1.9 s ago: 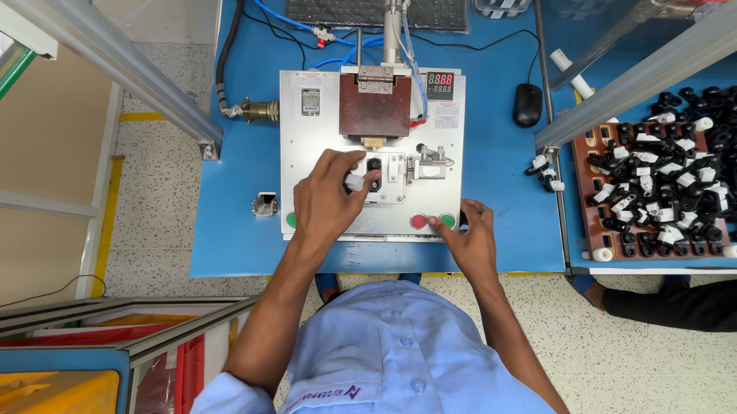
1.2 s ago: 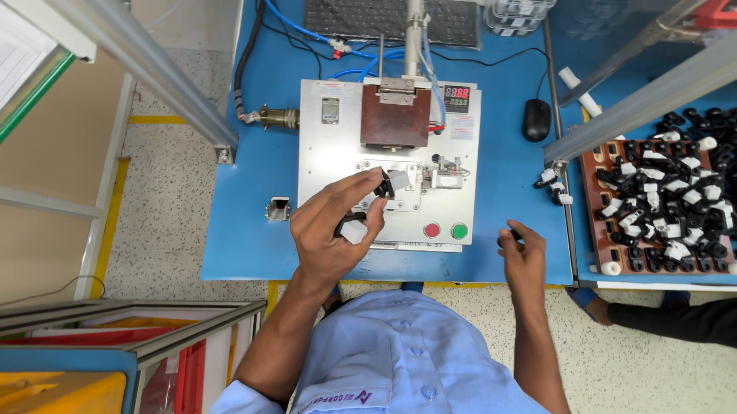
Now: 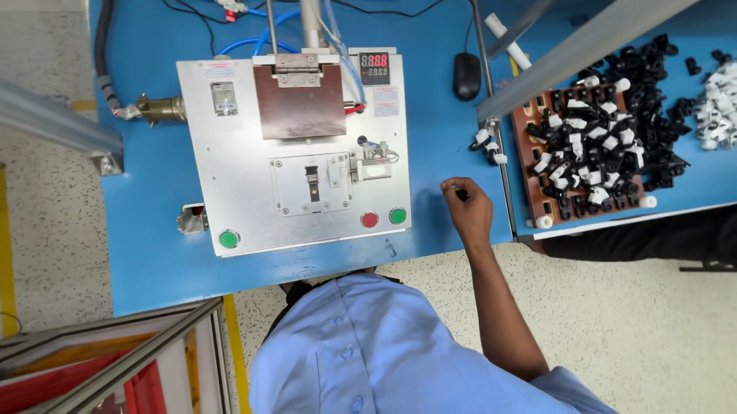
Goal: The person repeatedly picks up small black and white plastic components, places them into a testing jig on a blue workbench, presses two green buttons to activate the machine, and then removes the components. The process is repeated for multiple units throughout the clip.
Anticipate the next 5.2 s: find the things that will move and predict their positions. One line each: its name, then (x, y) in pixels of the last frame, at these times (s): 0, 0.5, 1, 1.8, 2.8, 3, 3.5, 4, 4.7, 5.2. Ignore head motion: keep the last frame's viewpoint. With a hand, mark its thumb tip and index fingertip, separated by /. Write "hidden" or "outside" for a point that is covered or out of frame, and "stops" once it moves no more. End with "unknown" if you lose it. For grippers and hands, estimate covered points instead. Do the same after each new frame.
black and white plastic component: (462, 193) (565, 179) (681, 163) (703, 158) (315, 175) (318, 174) (316, 158) (321, 160) stops
black and white plastic component: (495, 155) (495, 155) (495, 155) (495, 155) (495, 155) (495, 155) (495, 155) (495, 155) (495, 155) (486, 135)
left hand: (96, 308)/(87, 302) (120, 300)/(108, 298) (255, 232)/(238, 232) unknown
right hand: (447, 185)/(451, 183) (498, 151)/(504, 149) (697, 164)/(691, 170) (717, 156)/(722, 150) (314, 174)/(326, 144) (316, 173)/(333, 157) (321, 160)/(334, 147) (398, 185)/(409, 164) (401, 198)/(395, 191) (482, 152)/(501, 132)

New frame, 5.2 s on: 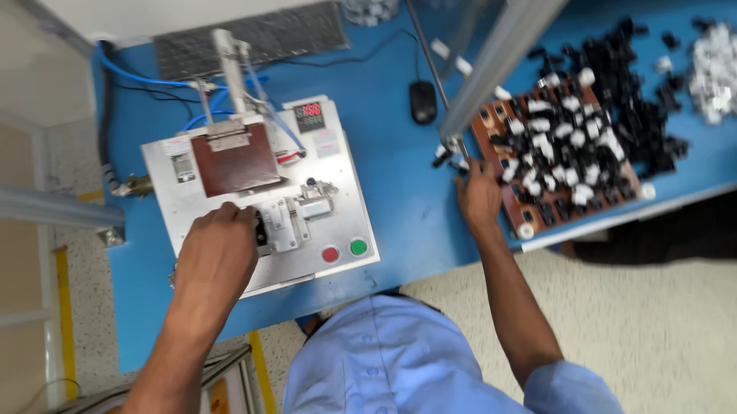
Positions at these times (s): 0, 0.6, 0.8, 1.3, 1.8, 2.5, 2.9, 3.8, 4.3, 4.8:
black and white plastic component: (260, 230) (265, 232) (270, 230) (272, 229) (275, 227) (275, 227) (275, 227) (198, 271) (232, 269) (190, 298)
black and white plastic component: (461, 166) (452, 198) (434, 197) (413, 228) (395, 239) (388, 248) (397, 237) (253, 240) (240, 240) (246, 243)
left hand: (251, 228)/(248, 215) (259, 226)/(234, 210) (263, 225)/(242, 211) (257, 238)/(259, 226) (213, 289)/(196, 277) (214, 292)/(195, 287) (207, 289)/(195, 273) (170, 296)/(149, 290) (189, 308)/(154, 288) (185, 286)/(179, 279)
right hand: (456, 184)/(471, 161) (460, 194)/(457, 187) (438, 198)/(439, 186) (409, 227)/(406, 218) (374, 243)/(382, 232) (364, 252)/(374, 240) (395, 237)/(398, 215) (261, 234)/(275, 219) (266, 239)/(254, 232) (376, 254)/(386, 233)

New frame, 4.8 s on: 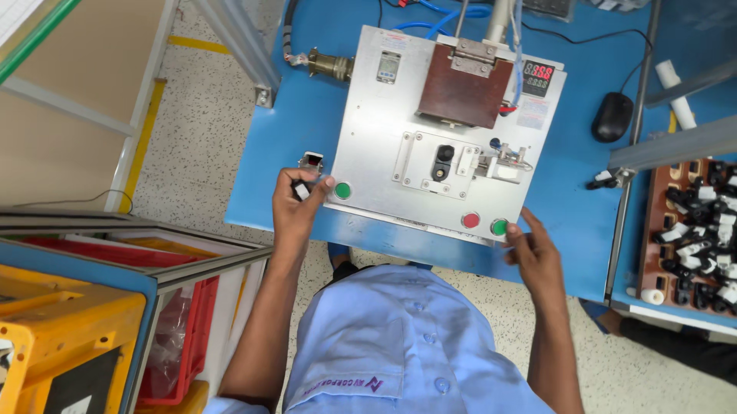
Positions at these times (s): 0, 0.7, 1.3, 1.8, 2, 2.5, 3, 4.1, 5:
black and white plastic component: (302, 190) (288, 196) hidden hidden hidden hidden (308, 189) (335, 164) (306, 172)
black and white plastic component: (442, 163) (442, 163) (424, 144) (422, 162) (423, 164) (427, 155) (423, 159) (423, 159) (335, 150)
black and white plastic component: (601, 179) (601, 179) (581, 142) (571, 192) (561, 199) (545, 207) (508, 219) (566, 197) (431, 156)
left hand: (330, 179)/(319, 169) (331, 198)/(321, 172) (424, 144)/(425, 131) (421, 142)/(418, 129) (421, 146)/(418, 132) (426, 149)/(410, 136) (336, 188)/(321, 172) (374, 170)/(362, 146) (339, 161)/(321, 137)
right hand: (511, 226)/(521, 209) (490, 222)/(481, 214) (592, 146)/(593, 160) (577, 179)/(585, 185) (569, 188)/(581, 183) (556, 202)/(549, 196) (485, 216)/(495, 204) (569, 198)/(578, 178) (428, 156)/(453, 132)

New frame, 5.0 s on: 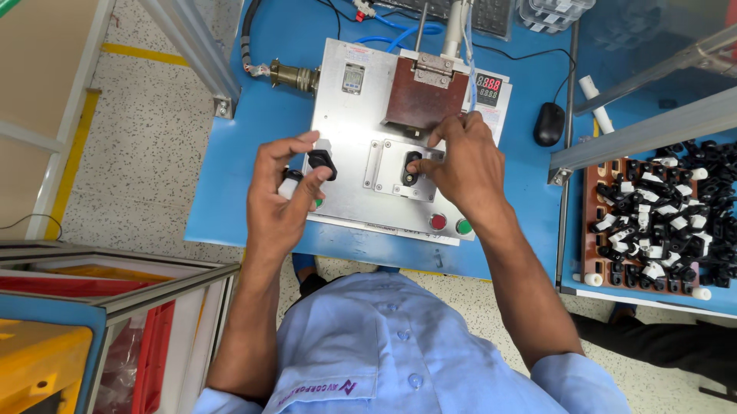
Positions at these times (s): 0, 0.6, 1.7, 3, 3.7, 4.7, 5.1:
black and white plastic component: (290, 184) (336, 213) (287, 194) (395, 128) (408, 143) (286, 210) (300, 196)
black and white plastic component: (321, 161) (371, 190) hidden hidden hidden hidden hidden
black and white plastic component: (411, 168) (414, 162) (399, 167) (381, 164) (391, 175) stops
black and white plastic component: (603, 223) (603, 223) (603, 223) (602, 217) (613, 215) (479, 230) (480, 227)
left hand: (330, 171)/(312, 148) (377, 208)/(357, 188) (314, 197)/(308, 187) (403, 164)/(396, 128) (404, 169)/(409, 136) (311, 200)/(307, 190) (330, 195)/(319, 185)
right hand: (411, 167)/(434, 144) (416, 165)/(434, 165) (463, 221)/(454, 220) (598, 224)/(613, 213) (635, 220)/(626, 206) (455, 226)/(462, 211) (457, 228)/(465, 211)

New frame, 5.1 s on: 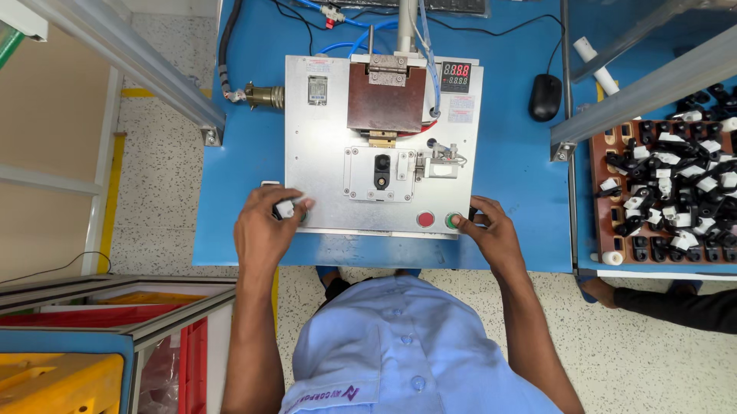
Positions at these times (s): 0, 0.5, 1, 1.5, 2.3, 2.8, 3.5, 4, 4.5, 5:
black and white plastic component: (283, 209) (364, 182) (357, 235) (293, 218) hidden hidden hidden hidden hidden hidden
black and white plastic component: (381, 171) (383, 174) (394, 186) (333, 191) (290, 200) hidden hidden hidden hidden hidden
black and white plastic component: (479, 216) (475, 214) (483, 200) (434, 174) (388, 167) (383, 171) (383, 171) (383, 171) (377, 166) (369, 174)
black and white plastic component: (609, 186) (609, 186) (609, 186) (609, 186) (609, 186) (609, 186) (609, 186) (609, 186) (611, 178) (574, 194)
left hand: (314, 205)/(302, 196) (391, 176)/(373, 155) (390, 203)/(378, 190) (320, 203)/(311, 184) (306, 211)/(281, 197) unknown
right hand: (452, 220)/(461, 202) (431, 223)/(475, 192) (429, 222)/(479, 190) (439, 180)/(441, 151) (391, 168)/(406, 160) (437, 173)/(455, 172) (458, 222)/(452, 212) (456, 218)/(451, 214) (586, 185)/(624, 183) (561, 200)/(579, 194)

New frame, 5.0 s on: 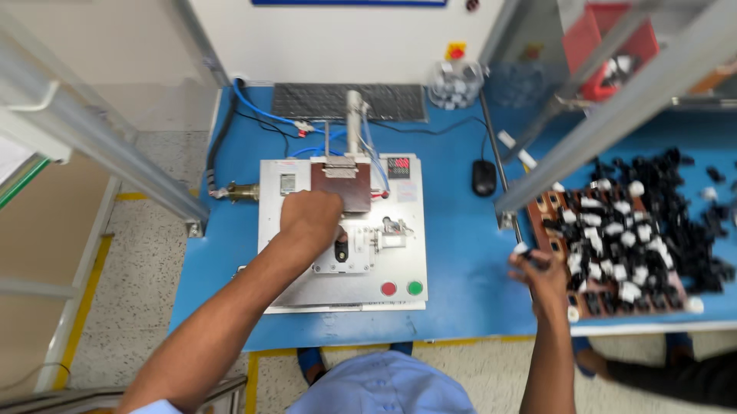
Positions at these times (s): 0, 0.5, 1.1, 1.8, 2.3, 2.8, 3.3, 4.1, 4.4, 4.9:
black and white plastic component: (341, 247) (349, 254) (347, 248) (347, 248) (347, 248) (330, 240) (263, 265) (247, 288) (253, 298) hidden
black and white plastic component: (526, 254) (494, 263) (449, 289) (446, 287) (459, 272) (361, 243) (347, 245) stops
left hand: (343, 239)/(327, 222) (348, 243)/(331, 225) (298, 270)/(287, 255) (285, 296)/(275, 279) (296, 277)/(287, 260) (324, 232)/(320, 216) (272, 270)/(255, 255) (223, 281)/(245, 272) (277, 289)/(268, 271) (277, 294)/(269, 273)
right hand: (517, 260)/(533, 254) (503, 257)/(497, 248) (442, 281)/(443, 275) (425, 296)/(433, 280) (458, 277)/(457, 256) (362, 245)/(359, 223) (347, 244)/(364, 233) (428, 283)/(442, 256) (421, 286)/(420, 285) (416, 288)/(411, 283)

